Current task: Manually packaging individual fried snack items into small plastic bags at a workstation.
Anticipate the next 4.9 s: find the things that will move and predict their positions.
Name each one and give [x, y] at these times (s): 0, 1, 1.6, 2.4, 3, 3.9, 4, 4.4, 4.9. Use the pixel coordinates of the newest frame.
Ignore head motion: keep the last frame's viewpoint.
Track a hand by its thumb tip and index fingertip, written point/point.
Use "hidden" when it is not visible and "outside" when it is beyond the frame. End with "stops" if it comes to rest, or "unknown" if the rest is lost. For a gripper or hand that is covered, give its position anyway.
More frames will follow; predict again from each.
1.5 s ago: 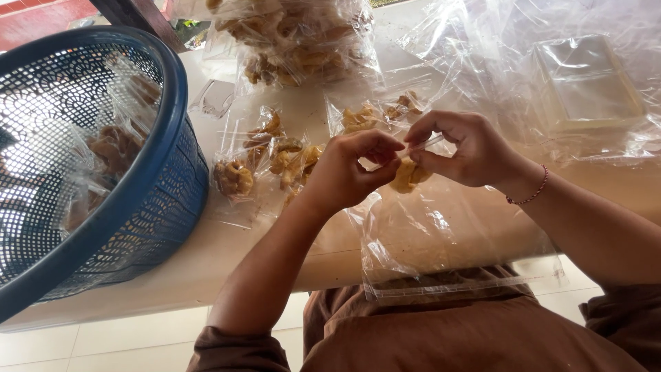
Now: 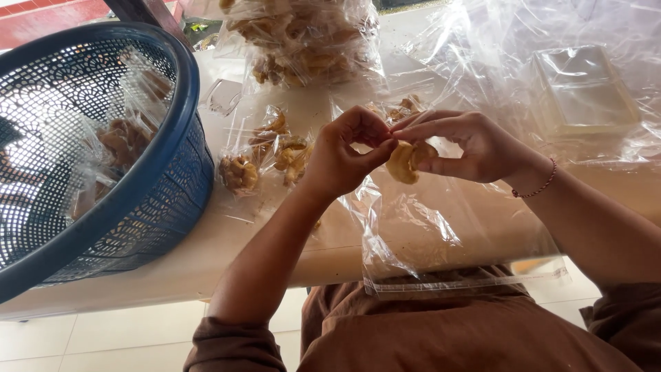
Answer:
small clear packet with a pale curved fried snack: [409, 161] [520, 89] [582, 87] [503, 110] [427, 132] [412, 130] [415, 147] [411, 110] [407, 112]
large clear plastic bag: [431, 202] [436, 190] [423, 192] [434, 169] [447, 166] [439, 175] [443, 184] [453, 174] [461, 174]
left hand: [397, 144]/[388, 133] [372, 102]/[352, 99] [418, 163]/[397, 133] [491, 176]/[490, 172] [521, 158]/[521, 163] [467, 223]/[468, 222] [499, 241]/[491, 245] [520, 267]/[506, 235] [423, 171]/[376, 133]
right hand: [416, 166]/[403, 140] [563, 63]/[539, 46] [648, 57]/[630, 31] [517, 220]/[486, 198] [483, 167]/[446, 133] [413, 114]/[404, 104] [412, 135]/[400, 127] [407, 99]/[407, 109] [406, 105]/[407, 78]

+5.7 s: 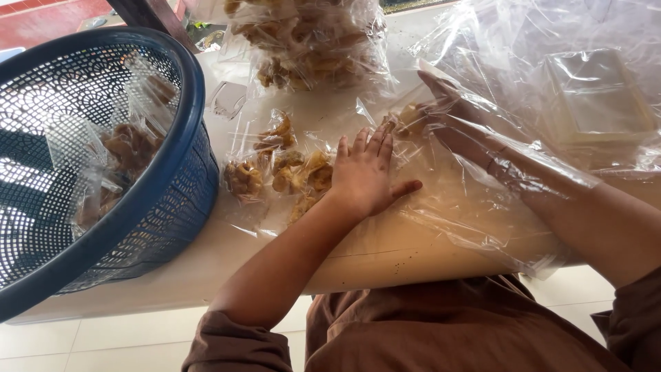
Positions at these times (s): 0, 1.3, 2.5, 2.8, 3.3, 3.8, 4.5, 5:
small clear packet with a ring-shaped fried snack: [289, 173] [289, 173] [289, 173] [289, 173] hidden hidden [402, 122] [406, 174]
large clear plastic bag: [465, 181] [454, 189] [430, 193] [428, 198] stops
left hand: [423, 188]/[387, 139] [364, 155]/[361, 122] [359, 199]/[364, 176] [335, 219]/[361, 209] [302, 201]/[299, 188] [319, 138]/[311, 144] [381, 141]/[338, 92] [399, 170]/[397, 139]
right hand: [407, 115]/[409, 88] [441, 243]/[422, 182] [406, 259]/[369, 227] [410, 247]/[378, 223] [406, 232]/[383, 206] [412, 177]/[387, 149] [426, 139]/[418, 116] [426, 143]/[419, 131]

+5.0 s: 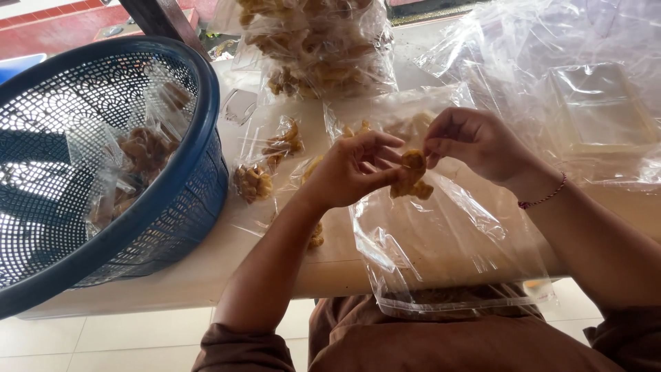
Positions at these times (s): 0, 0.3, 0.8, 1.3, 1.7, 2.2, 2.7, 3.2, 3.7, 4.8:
small clear packet with a ring-shaped fried snack: [411, 176] [407, 195] [408, 198] [402, 178] [406, 185] [398, 177] [403, 191] [407, 192] [415, 199] [411, 187]
left hand: [405, 174]/[403, 145] [392, 152]/[395, 152] [393, 152]/[396, 138] [386, 146]/[397, 143] [393, 154]/[392, 146] [384, 147]/[380, 141] [405, 161]/[402, 154] [403, 159]/[402, 151] [401, 160]/[410, 162] [402, 172]/[405, 163]
right hand: [431, 149]/[424, 138] [429, 153]/[421, 143] [433, 148]/[431, 146] [442, 142]/[441, 141] [442, 149]/[442, 145] [459, 124]/[471, 120] [426, 176]/[419, 140] [428, 161]/[429, 150] [438, 158]/[438, 156] [437, 163]/[435, 156]

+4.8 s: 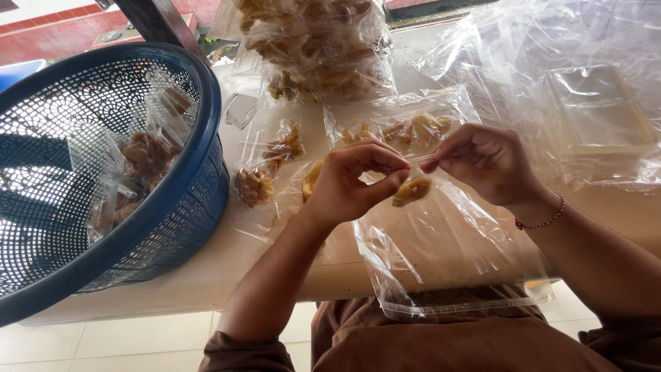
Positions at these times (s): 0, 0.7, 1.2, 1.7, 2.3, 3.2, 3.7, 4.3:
right hand: [438, 165]/[435, 158] [435, 163]/[436, 157] [432, 166]/[434, 148] [433, 168]/[437, 162] [429, 170]/[429, 160] [426, 172]/[427, 164] [421, 173]/[422, 168] [419, 174]/[420, 168]

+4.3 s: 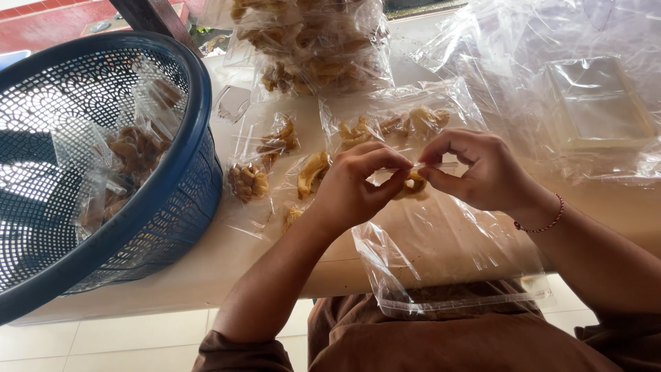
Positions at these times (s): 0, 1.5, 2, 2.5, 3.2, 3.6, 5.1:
small clear packet with a ring-shaped fried snack: [413, 185] [412, 197] [417, 198] [414, 184] [412, 176] [414, 177] [408, 185]
left hand: [404, 170]/[409, 170] [409, 175]/[411, 170] [413, 179]/[412, 177] [409, 178]/[410, 176] [390, 151]/[390, 147] [392, 153]/[392, 147] [402, 168]/[402, 165]
right hand: [418, 168]/[418, 162] [419, 167]/[420, 174] [421, 175]/[422, 174] [417, 180]/[418, 173] [436, 158]/[438, 127] [429, 156]/[431, 130] [419, 165]/[421, 159]

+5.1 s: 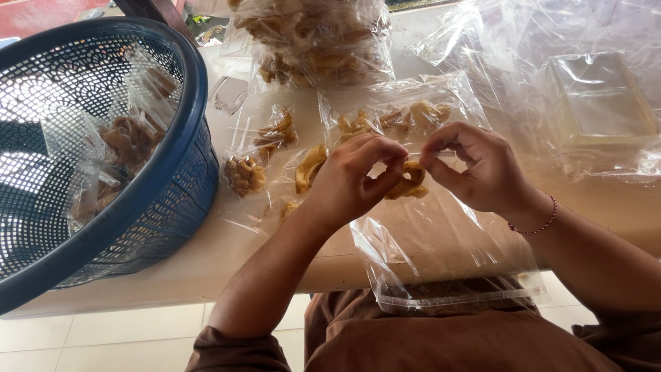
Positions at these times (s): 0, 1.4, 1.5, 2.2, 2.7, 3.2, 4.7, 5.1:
small clear packet with a ring-shaped fried snack: [409, 180] [409, 187] [410, 187] [411, 172] [494, 108] [518, 123] [442, 190] [402, 186]
large clear plastic bag: [431, 196] [431, 196] [431, 196] [431, 196] [431, 196] [438, 191] [468, 173] [462, 184]
left hand: [403, 163]/[403, 160] [404, 163]/[410, 161] [405, 166]/[412, 164] [397, 143]/[396, 137] [393, 124]/[385, 119] [364, 96]/[357, 103] [492, 255]/[498, 228] [505, 269]/[506, 236]
right hand: [420, 160]/[423, 153] [421, 162]/[422, 168] [424, 159]/[425, 168] [422, 188]/[407, 137] [539, 129]/[533, 52] [552, 132]/[550, 78] [449, 177]/[441, 173] [395, 175]/[380, 160]

